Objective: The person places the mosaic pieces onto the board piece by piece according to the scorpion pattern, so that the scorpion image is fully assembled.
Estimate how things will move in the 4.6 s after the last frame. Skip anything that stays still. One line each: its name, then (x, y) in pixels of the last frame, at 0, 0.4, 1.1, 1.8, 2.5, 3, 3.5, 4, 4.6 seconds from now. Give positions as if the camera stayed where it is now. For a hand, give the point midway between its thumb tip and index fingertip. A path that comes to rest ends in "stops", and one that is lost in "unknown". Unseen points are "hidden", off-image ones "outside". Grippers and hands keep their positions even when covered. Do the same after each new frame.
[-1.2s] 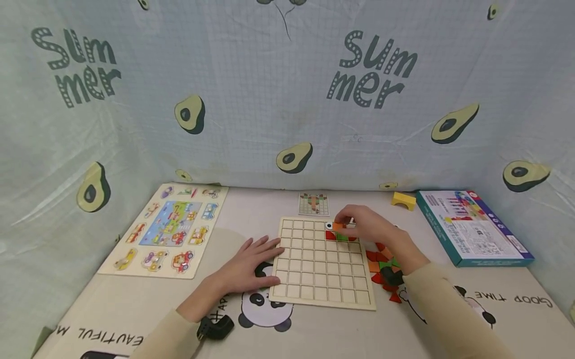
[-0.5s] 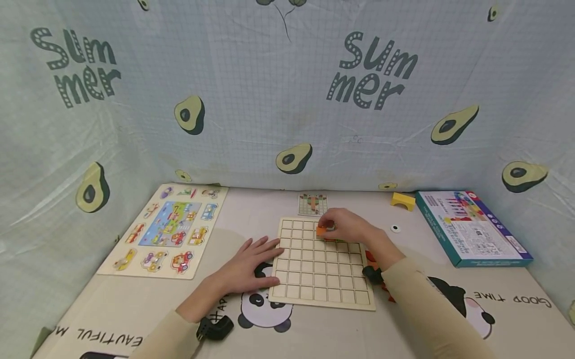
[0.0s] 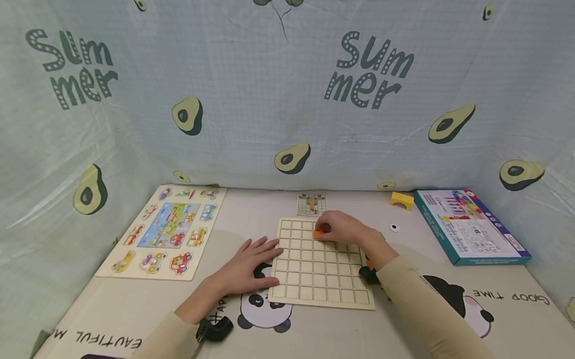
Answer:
right hand: (313, 236) (312, 235) (324, 230) (314, 236) (324, 230) (346, 227) (366, 231) (373, 235) (377, 238)

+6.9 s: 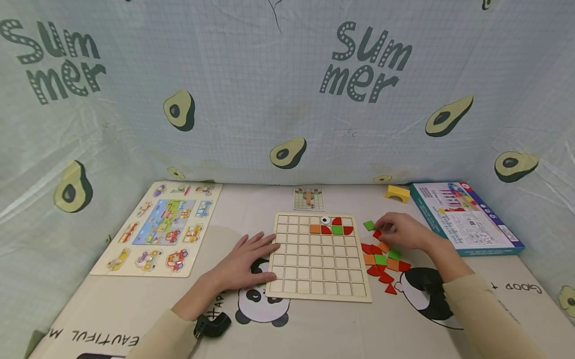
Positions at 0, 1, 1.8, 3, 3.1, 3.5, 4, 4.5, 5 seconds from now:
red quarter-circle tile: (377, 233) (378, 233) (375, 232) (327, 228) (323, 227) (309, 229) (304, 229) stops
right hand: (373, 232) (372, 234) (371, 233) (323, 227) (318, 228) (305, 231) (300, 231) stops

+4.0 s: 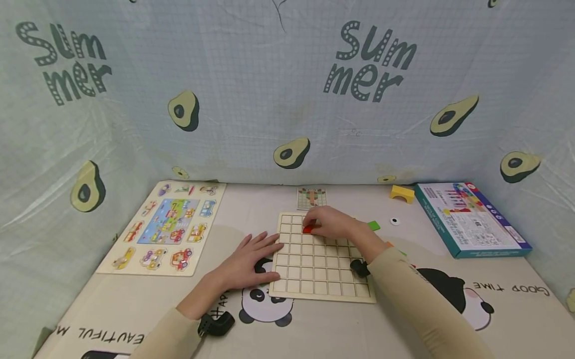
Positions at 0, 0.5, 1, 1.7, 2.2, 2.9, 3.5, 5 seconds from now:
right hand: (303, 231) (302, 230) (302, 230) (321, 216) (358, 210) (382, 216) (387, 223) (385, 231)

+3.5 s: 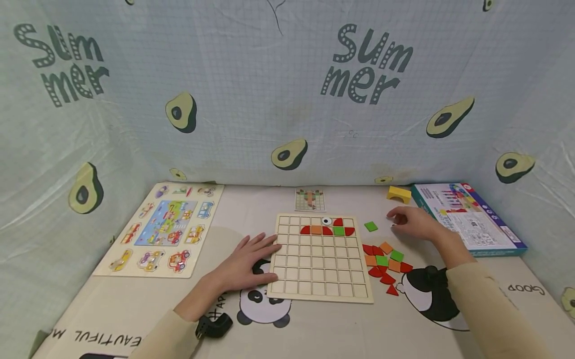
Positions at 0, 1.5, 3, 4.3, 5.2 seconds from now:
round white eye tile: (393, 220) (390, 230) (341, 218) (309, 220) (307, 221)
right hand: (385, 224) (383, 232) (336, 220) (302, 222) (300, 222)

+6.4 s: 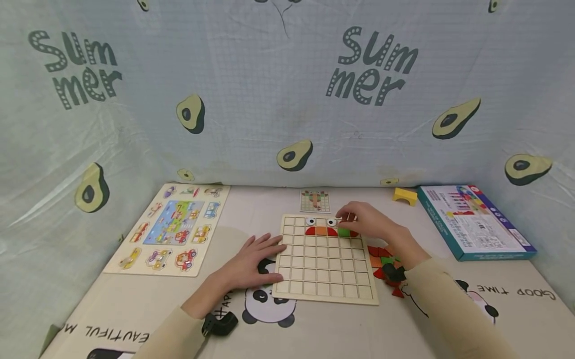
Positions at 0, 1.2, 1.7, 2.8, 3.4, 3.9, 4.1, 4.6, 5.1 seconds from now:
green square tile: (376, 228) (376, 228) (376, 228) (376, 228) (375, 229) (366, 224) (355, 223) (323, 219) (307, 225)
right hand: (333, 223) (372, 224) (373, 228) (371, 229) (370, 230) (361, 226) (350, 223) (317, 222) (300, 227)

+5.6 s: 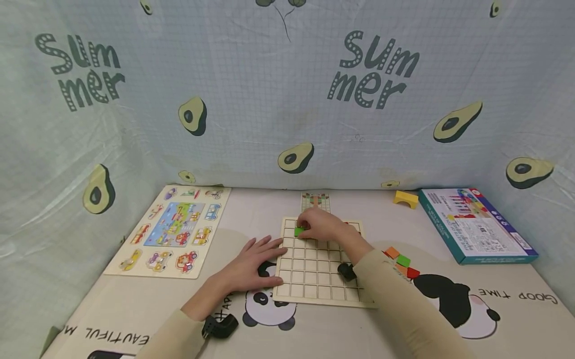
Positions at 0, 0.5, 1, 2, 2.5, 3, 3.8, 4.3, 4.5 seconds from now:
right hand: (294, 234) (295, 235) (297, 232) (332, 232) (351, 232) (365, 236) (366, 252) (370, 249) (371, 250)

